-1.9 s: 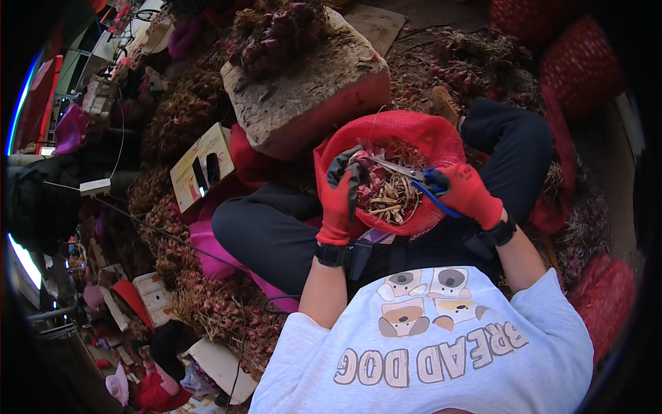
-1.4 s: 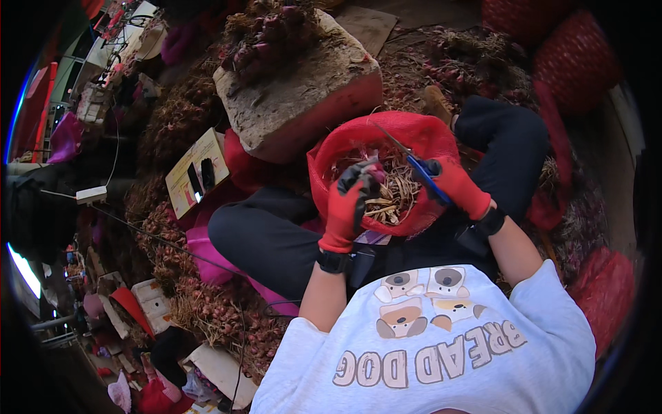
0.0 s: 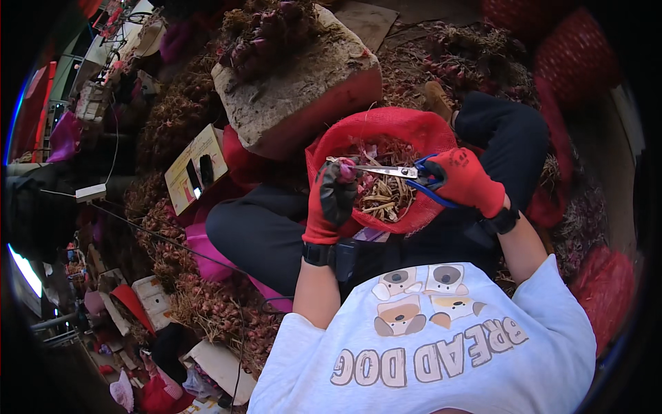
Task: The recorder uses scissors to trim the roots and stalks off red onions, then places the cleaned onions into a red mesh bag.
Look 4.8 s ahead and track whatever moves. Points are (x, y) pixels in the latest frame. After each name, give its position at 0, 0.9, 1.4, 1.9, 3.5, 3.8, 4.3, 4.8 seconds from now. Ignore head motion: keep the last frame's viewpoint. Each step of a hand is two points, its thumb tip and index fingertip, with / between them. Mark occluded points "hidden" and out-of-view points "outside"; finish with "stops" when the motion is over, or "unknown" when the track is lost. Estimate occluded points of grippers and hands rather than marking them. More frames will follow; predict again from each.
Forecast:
blue-handled scissors: (411, 173) (384, 167) (392, 139) (366, 166) (388, 149) (386, 155) (387, 144) (401, 93)
small red onion: (345, 170) (367, 179) (378, 169) (357, 179) hidden hidden hidden hidden
bunch of red onions with dry stalks: (269, 37) (269, 37) (269, 37) (269, 37) (269, 37) (269, 37) (269, 37) (273, 21)
left hand: (327, 166)/(342, 163) (375, 190)/(375, 172) (384, 180)/(377, 157) (374, 188)/(362, 167) (250, 270)/(248, 265) (264, 288)/(260, 291) (200, 268)/(190, 261) (257, 59)/(244, 45)
right hand: (421, 184)/(420, 171) (383, 186)/(377, 176) (388, 156)/(380, 153) (378, 174)/(377, 161) (394, 166)/(388, 156) (396, 166)/(395, 153) (397, 156)/(407, 141) (403, 112)/(415, 94)

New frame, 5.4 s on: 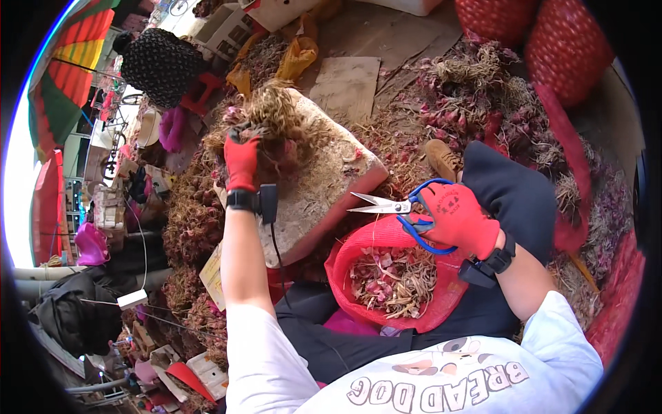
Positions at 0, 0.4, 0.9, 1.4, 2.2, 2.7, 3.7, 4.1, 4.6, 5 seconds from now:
blue-handled scissors: (403, 208) (393, 217) (405, 211) (422, 178) (344, 202) (356, 210) (385, 272) (384, 262) (378, 271) (373, 270)
bunch of red onions with dry stalks: (267, 129) (285, 171) stops
small red onion: hidden hidden hidden hidden (296, 192) (252, 279) (375, 284) stops
left hand: (261, 132)/(252, 121) (261, 160)/(259, 158) (265, 195)/(260, 188) (351, 170)/(341, 148) (283, 192)/(291, 187) (247, 283)/(242, 261) (369, 291)/(369, 273) (377, 293)/(373, 275) (356, 289)/(363, 274) (380, 295)/(370, 271)
right hand: (416, 227)/(427, 201) (410, 234)/(417, 205) (419, 227)/(426, 204) (428, 198)/(445, 181) (355, 215)/(354, 224) (363, 228)/(367, 238) (383, 287)/(380, 276) (390, 283)/(384, 279) (384, 287)/(375, 275) (380, 288)/(375, 276)

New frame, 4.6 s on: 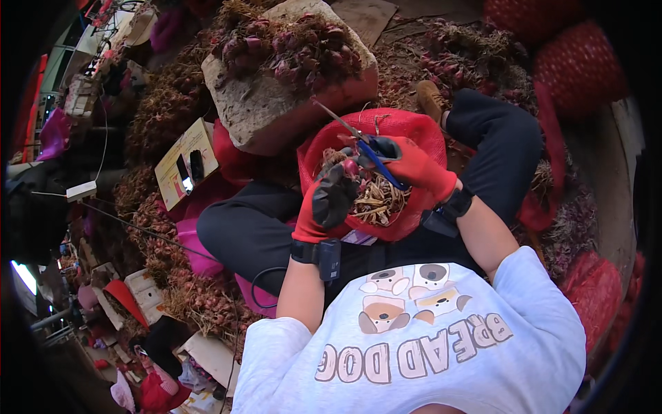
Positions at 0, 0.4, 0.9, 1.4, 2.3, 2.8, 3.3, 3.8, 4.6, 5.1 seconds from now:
blue-handled scissors: (364, 145) (357, 146) (381, 139) (381, 174) (382, 178) (383, 176) (397, 152) (401, 147) (379, 173) (399, 147)
small red onion: (349, 166) (354, 166) (339, 155) (342, 160) (327, 162) (332, 164) (345, 167) (373, 176) (365, 178) (375, 173)
left hand: (332, 169)/(343, 155) (356, 183)/(350, 153) (324, 174)/(328, 157) (325, 177)/(326, 156) (329, 177)/(318, 150) (337, 175)/(328, 149) (343, 175)/(345, 152) (369, 190)/(367, 165) (361, 180)/(365, 176) (370, 188)/(367, 180)
right hand: (368, 162)/(358, 151) (362, 166)/(356, 156) (374, 163)/(375, 151) (380, 200)/(393, 170) (384, 196)/(392, 182) (391, 189)/(395, 179) (390, 173)/(386, 172) (393, 169)/(380, 168) (376, 190)/(373, 173) (393, 169)/(383, 165)

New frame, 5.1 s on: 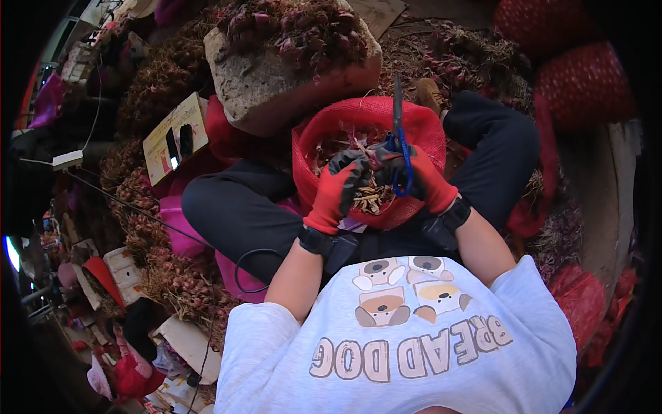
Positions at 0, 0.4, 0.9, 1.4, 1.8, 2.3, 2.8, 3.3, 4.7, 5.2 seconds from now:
blue-handled scissors: (399, 135) (399, 135) (396, 133) (403, 128) (396, 133) (384, 140) (406, 129) (396, 135) (380, 137) (386, 126)
small red onion: (372, 158) (373, 164) (374, 164) (384, 166) (383, 163) (376, 167) (386, 153) (382, 160) (378, 171) (230, 260)
left hand: (366, 172)/(364, 164) (372, 173)/(368, 163) (363, 165)/(368, 158) (371, 173)/(371, 158) (372, 172)/(372, 152) (369, 174)/(368, 169) (374, 170)/(370, 155) (373, 171)/(370, 156) (363, 168)/(365, 160) (220, 264)/(222, 263)
right hand: (392, 155)/(381, 151) (390, 157)/(380, 155) (388, 159)/(379, 153) (392, 161)/(384, 155) (386, 158)/(377, 161) (385, 165)/(376, 166) (399, 138)/(389, 145) (391, 154)/(381, 154) (389, 156)/(374, 159) (392, 139)/(377, 151)

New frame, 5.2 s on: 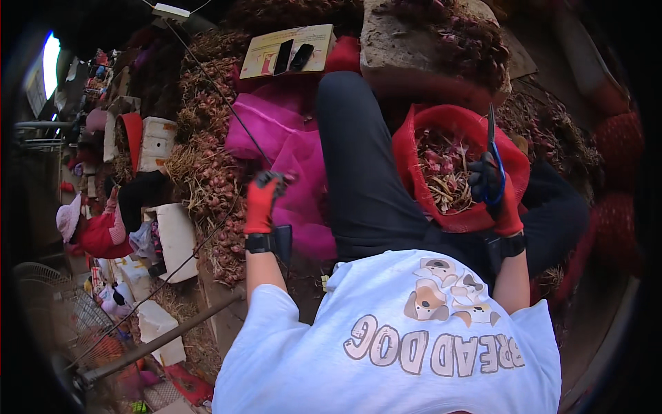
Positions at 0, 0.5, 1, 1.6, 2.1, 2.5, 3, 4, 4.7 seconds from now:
blue-handled scissors: (492, 148) (500, 146) (510, 116) (488, 106) (479, 84) (475, 79) (468, 68) (466, 74) (489, 133)
small red onion: hidden hidden hidden (436, 61) (436, 52) (438, 48) (437, 51) (413, 49) (462, 147)
left hand: (276, 177)/(278, 177) (277, 126)/(269, 115) (465, 86)/(450, 61) (442, 72)/(441, 59) (440, 59)/(436, 46) (440, 58)/(437, 44) (434, 56)/(437, 46) (403, 40)/(417, 47) (464, 161)/(462, 131)
right hand: (493, 160)/(474, 163) (495, 160)/(500, 150) (510, 120)/(501, 120) (489, 118)/(483, 129) (480, 95)/(480, 103) (484, 84)/(464, 105) (471, 78)/(463, 85) (467, 81)/(465, 100) (476, 148)/(470, 138)

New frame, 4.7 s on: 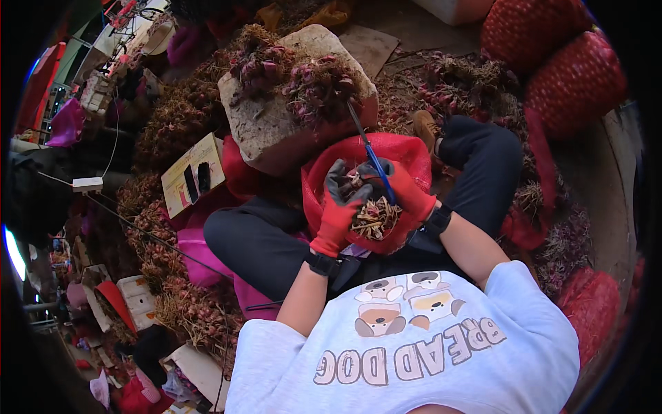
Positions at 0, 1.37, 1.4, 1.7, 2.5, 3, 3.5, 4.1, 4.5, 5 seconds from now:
blue-handled scissors: (369, 150) (364, 164) (364, 163) (374, 162) (378, 193) (373, 190) (382, 189) (392, 195) (391, 186) (386, 193)
small red onion: (354, 180) (360, 187) (361, 187) (337, 182) (334, 171) (338, 172) (330, 167) (342, 188) (339, 179) (339, 172)
left hand: (363, 191)/(347, 166) (355, 190)/(359, 181) (355, 191)/(359, 183) (317, 171)/(336, 164) (329, 176)/(328, 159) (329, 175)/(334, 164) (319, 171)/(327, 158) (336, 179)/(341, 173) (328, 172)/(339, 162) (334, 175)/(331, 154)
right hand: (364, 173)/(358, 166) (366, 184)/(361, 175) (365, 186)/(360, 177) (376, 177)/(381, 170) (376, 213)/(392, 197) (375, 205)/(382, 197) (387, 206)/(397, 190) (405, 212)/(412, 196) (396, 207)/(403, 196) (391, 214)/(397, 200)

